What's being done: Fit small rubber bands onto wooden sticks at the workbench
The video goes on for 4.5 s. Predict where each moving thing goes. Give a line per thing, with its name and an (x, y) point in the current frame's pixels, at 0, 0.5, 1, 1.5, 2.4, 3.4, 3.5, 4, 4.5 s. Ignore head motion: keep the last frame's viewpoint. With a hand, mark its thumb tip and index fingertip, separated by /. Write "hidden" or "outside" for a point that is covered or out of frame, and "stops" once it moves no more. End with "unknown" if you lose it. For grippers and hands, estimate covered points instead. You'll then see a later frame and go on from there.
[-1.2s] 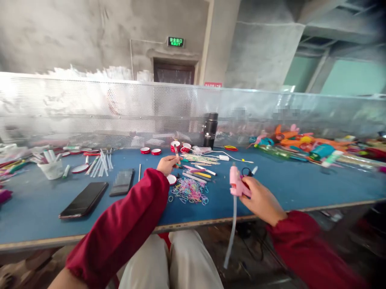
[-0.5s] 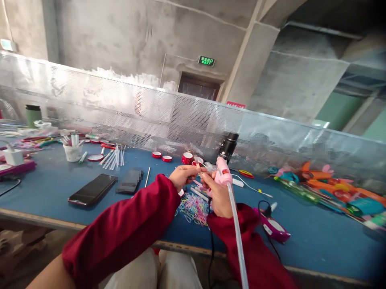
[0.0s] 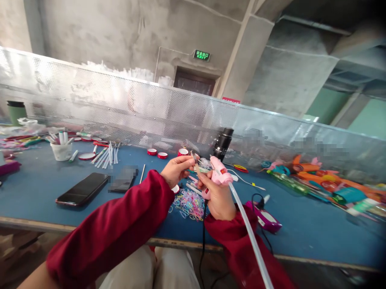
pink hot glue gun: (218, 173) (215, 175) (204, 182) (201, 186) (208, 184) (204, 186) stops
wooden stick piece: (195, 163) (192, 165) (183, 166) (181, 169) (182, 168) (182, 169) stops
left hand: (196, 161)/(199, 158) (190, 158)/(192, 160) (182, 160)/(184, 161) (181, 163)/(183, 163) (183, 162)/(184, 162) (183, 163)/(183, 164) stops
right hand: (201, 173)/(208, 171) (203, 177)/(204, 175) (204, 187)/(195, 194) (199, 189)/(194, 197) (207, 189)/(201, 184) (209, 193)/(196, 196) stops

